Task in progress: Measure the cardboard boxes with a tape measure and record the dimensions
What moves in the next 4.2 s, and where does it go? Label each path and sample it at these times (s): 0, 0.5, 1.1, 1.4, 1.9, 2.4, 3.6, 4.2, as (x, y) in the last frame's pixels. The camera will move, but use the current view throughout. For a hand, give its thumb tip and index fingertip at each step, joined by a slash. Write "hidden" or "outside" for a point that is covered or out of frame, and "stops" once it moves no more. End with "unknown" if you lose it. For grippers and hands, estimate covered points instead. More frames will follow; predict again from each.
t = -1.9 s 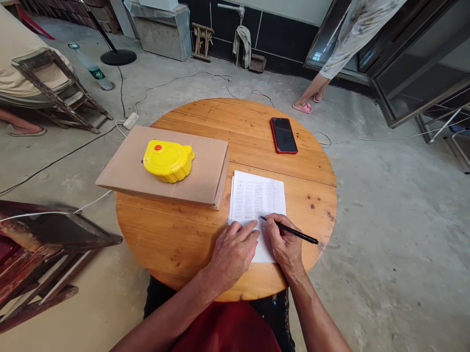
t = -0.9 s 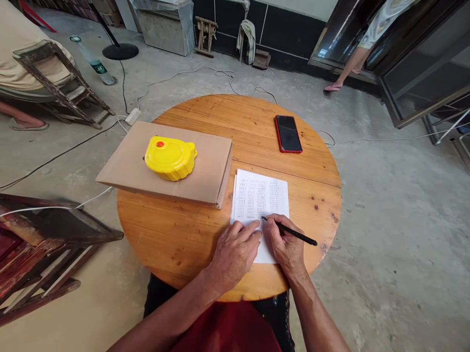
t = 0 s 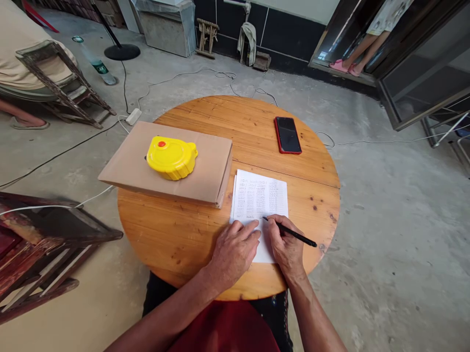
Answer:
black pen: (291, 232) (291, 231) (294, 230) (293, 230) (293, 230) (303, 230) (268, 205) (268, 205)
left hand: (256, 240)/(261, 235) (256, 240)/(261, 235) (256, 241)/(261, 236) (256, 240)/(261, 236) (256, 240)/(262, 236) (255, 240)/(260, 237) (235, 254)/(243, 246) (115, 228)/(113, 208)
right hand: (272, 221)/(266, 221) (271, 221)/(266, 222) (275, 219)/(270, 220) (273, 219)/(268, 220) (274, 220)/(268, 221) (286, 217)/(283, 213) (289, 242)/(285, 226) (167, 180)/(173, 133)

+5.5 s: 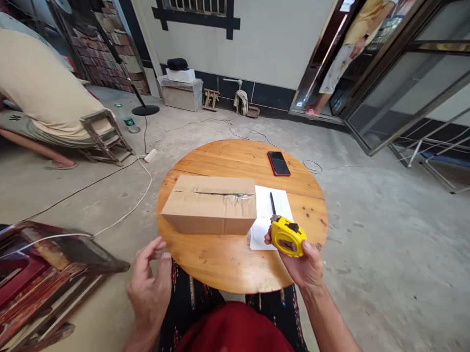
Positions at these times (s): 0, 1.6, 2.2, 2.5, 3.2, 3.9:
yellow tape measure: (288, 237) hidden (252, 178) (271, 179) (283, 184) hidden
brown cardboard box: (211, 203) (220, 205) (220, 207) (217, 204) (214, 203) (216, 193)
left hand: (173, 249)/(166, 236) (207, 235)/(215, 222) (212, 218)/(216, 210) (212, 217)/(216, 210) (212, 218)/(216, 210) (199, 213)/(202, 204)

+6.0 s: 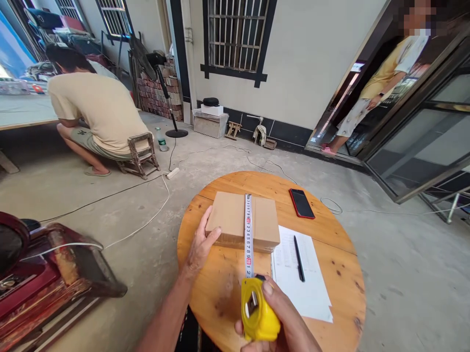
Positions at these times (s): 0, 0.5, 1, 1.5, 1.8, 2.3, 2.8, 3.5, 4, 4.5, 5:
black pen: (299, 258) (299, 258) (299, 258) (299, 258) (299, 258) (299, 258) (299, 258) (299, 258) (348, 298) outside (355, 300)
yellow tape measure: (258, 311) (252, 314) (252, 314) outside outside (262, 249) (243, 218) stops
left hand: (218, 227)/(211, 209) (219, 225)/(211, 208) (219, 225)/(211, 208) (207, 224)/(205, 207) (217, 242)/(214, 232) (218, 283)/(222, 266) (208, 254)/(202, 235) (204, 265)/(190, 245) (280, 338)/(294, 333) (315, 330)/(321, 310) (311, 313)/(316, 299)
right hand: (264, 282)/(250, 283) (257, 282)/(242, 293) (258, 284)/(242, 290) outside/(265, 330) outside/(274, 323) (261, 266)/(253, 234) (262, 224)/(264, 207) (309, 265)/(302, 265) (347, 299)/(333, 290) outside/(390, 343) (334, 281)/(327, 279)

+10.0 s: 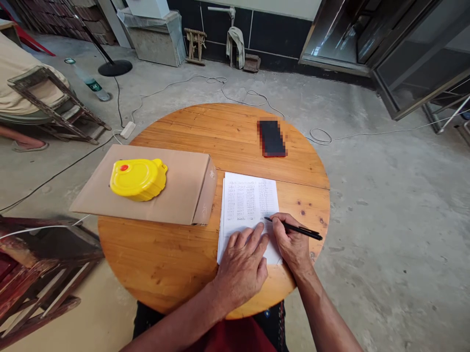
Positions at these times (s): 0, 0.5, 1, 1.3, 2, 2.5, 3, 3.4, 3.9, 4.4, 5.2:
black pen: (294, 228) (294, 229) (297, 228) (295, 228) (302, 230) (300, 229) (297, 228) (298, 229) (301, 229) (283, 226) (259, 223)

